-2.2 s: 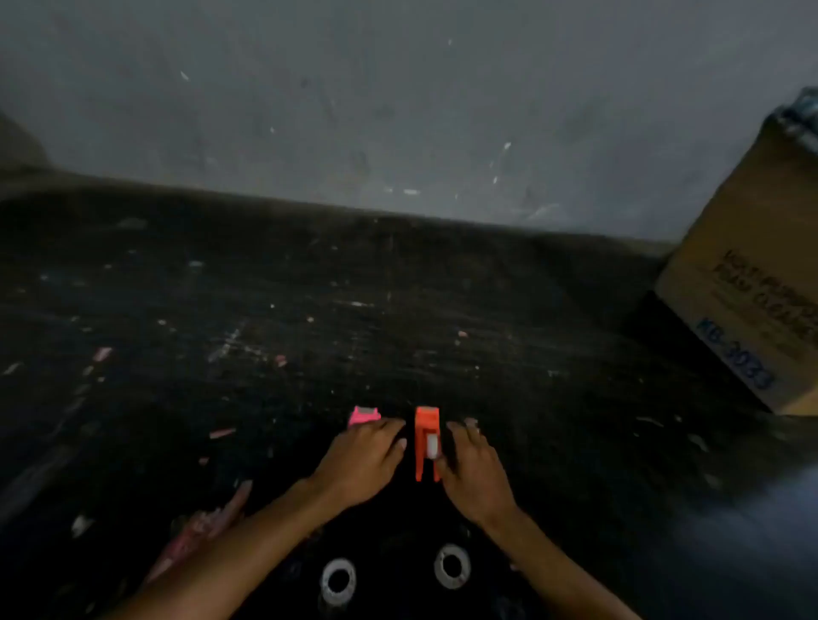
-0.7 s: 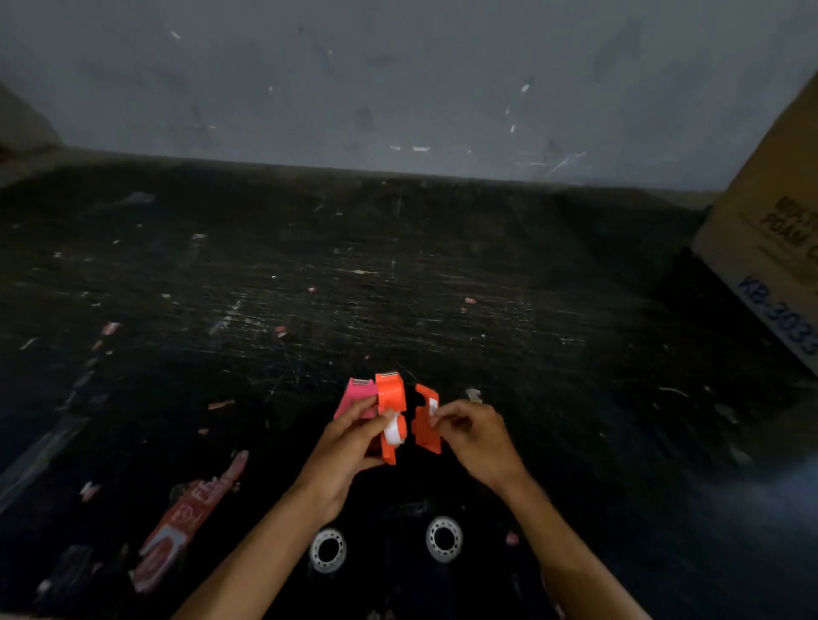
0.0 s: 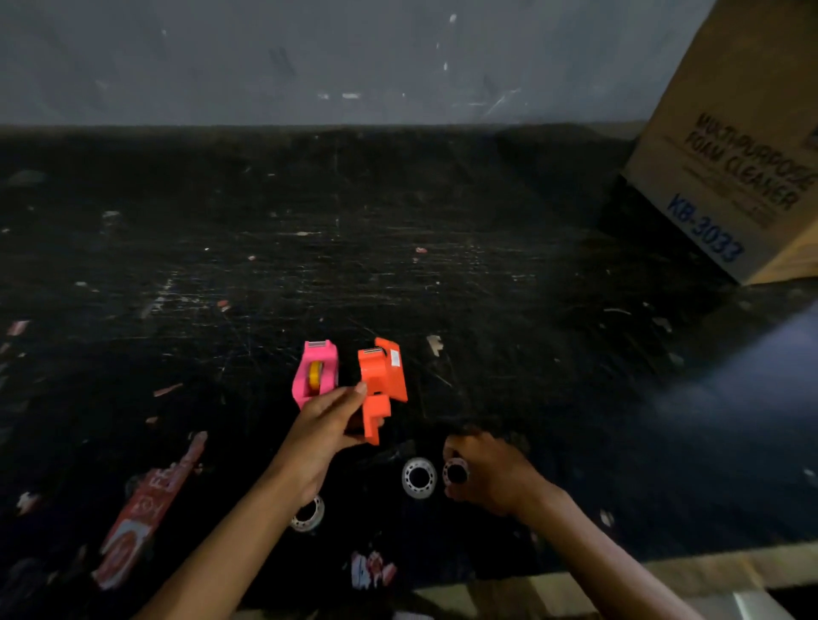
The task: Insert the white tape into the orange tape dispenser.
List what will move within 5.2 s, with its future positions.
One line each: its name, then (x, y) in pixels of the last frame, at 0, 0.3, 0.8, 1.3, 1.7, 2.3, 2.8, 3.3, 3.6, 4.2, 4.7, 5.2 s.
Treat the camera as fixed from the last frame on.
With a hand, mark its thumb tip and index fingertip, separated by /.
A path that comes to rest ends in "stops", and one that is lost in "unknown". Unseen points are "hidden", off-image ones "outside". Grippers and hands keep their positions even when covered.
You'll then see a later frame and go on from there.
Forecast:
orange tape dispenser body: (373, 391) (368, 401) (356, 389) (337, 379) (318, 379) (326, 376) (323, 381) (328, 378) (333, 363) (345, 363) stops
orange dispenser side cover: (394, 371) (394, 371) (394, 371) (394, 371) (387, 364) (351, 365) (353, 380) (347, 380) (350, 365) (362, 369) stops
white tape roll: (419, 477) (419, 472) (377, 398) (342, 395) (326, 395) (329, 392) (329, 401) (333, 399) (338, 379) (349, 384) (342, 388) (341, 391)
left hand: (367, 385)/(383, 393) (360, 395)/(377, 396) (351, 386)/(367, 387) (331, 381)/(349, 377) (312, 383)/(330, 379) (316, 377)/(342, 372) (316, 382)/(337, 381) (322, 384)/(331, 358) (331, 354)/(331, 331) (341, 353)/(350, 323) (359, 369)/(349, 327) (359, 372)/(356, 329)
right hand: (449, 490)/(449, 459) (408, 492)/(413, 451) (385, 421)/(381, 383) (358, 405)/(351, 374) (377, 370)/(387, 361) (354, 389)/(349, 350) (355, 405)/(351, 358) (347, 402)/(339, 362) (354, 387)/(344, 346) (351, 359)/(346, 362) (363, 311)/(361, 319) (361, 324)/(364, 330)

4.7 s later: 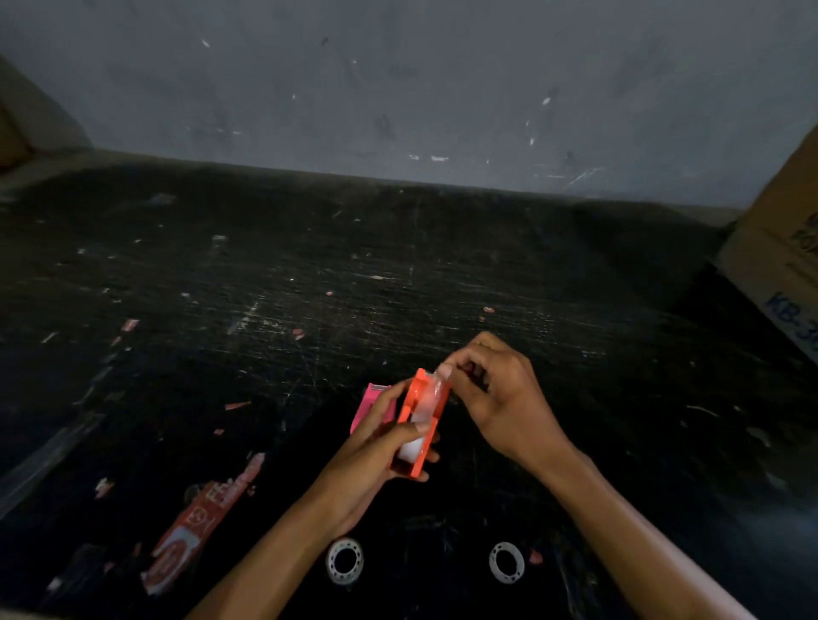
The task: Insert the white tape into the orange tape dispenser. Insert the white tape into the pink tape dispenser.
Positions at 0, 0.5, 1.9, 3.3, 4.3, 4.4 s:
orange tape dispenser body: (421, 419) (424, 422) (443, 420) (435, 413) stops
orange dispenser side cover: (432, 426) (433, 429) (454, 424) (446, 424) stops
white tape roll: (413, 444) (410, 446) (446, 424) stops
white tape roll: (344, 561) (344, 561) (344, 561) (344, 561) (347, 503) (347, 480)
yellow tape roll: hidden hidden (373, 418) (377, 435) (401, 542) (404, 553)
small clear tape spindle: hidden hidden hidden (360, 439) (309, 480) (314, 480)
left hand: (428, 426)/(424, 381) (428, 429)/(429, 384) (381, 433)/(372, 407) (361, 435)/(374, 441) (300, 482)/(313, 463) (304, 484)/(317, 462)
right hand: (442, 369)/(439, 376) (435, 380)/(438, 387) (449, 426)/(450, 413) (360, 441)/(361, 442) (333, 510)/(345, 480) (336, 494)/(347, 463)

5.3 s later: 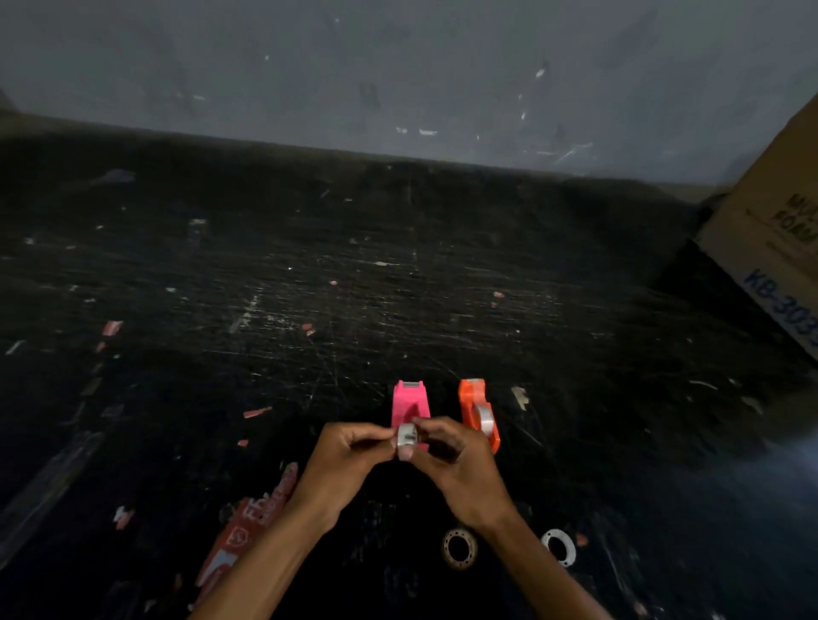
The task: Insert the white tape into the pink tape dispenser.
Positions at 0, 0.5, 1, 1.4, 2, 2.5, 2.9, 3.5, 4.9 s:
pink tape dispenser: (410, 410) (410, 410) (410, 410) (411, 416) (413, 415) (413, 413) (415, 413) (415, 418) (413, 427)
white tape roll: (559, 547) (559, 547) (559, 547) (559, 547) (559, 547) (559, 547) (559, 547) (559, 547) (511, 533)
white tape roll: (406, 440) (412, 414) (412, 417) (413, 417) (412, 416) (412, 417) (411, 417) (414, 416) (413, 424)
yellow tape roll: (459, 548) (459, 548) (459, 548) (459, 548) (459, 548) (459, 548) (459, 548) (459, 548) (440, 538)
left hand: (405, 446)/(412, 432) (416, 436)/(409, 395) (415, 439)/(408, 397) (418, 439)/(414, 398) (414, 436)/(412, 402) (415, 436)/(413, 405) (417, 436)/(414, 399) (425, 451)/(412, 392) (442, 561)/(448, 524)
right hand: (401, 449)/(403, 429) (409, 422)/(406, 403) (413, 414)/(409, 407) (417, 398)/(412, 392) (417, 383)/(410, 382) (411, 375)/(406, 377) (407, 381)/(407, 381) (491, 387)/(490, 376) (501, 539)/(499, 502)

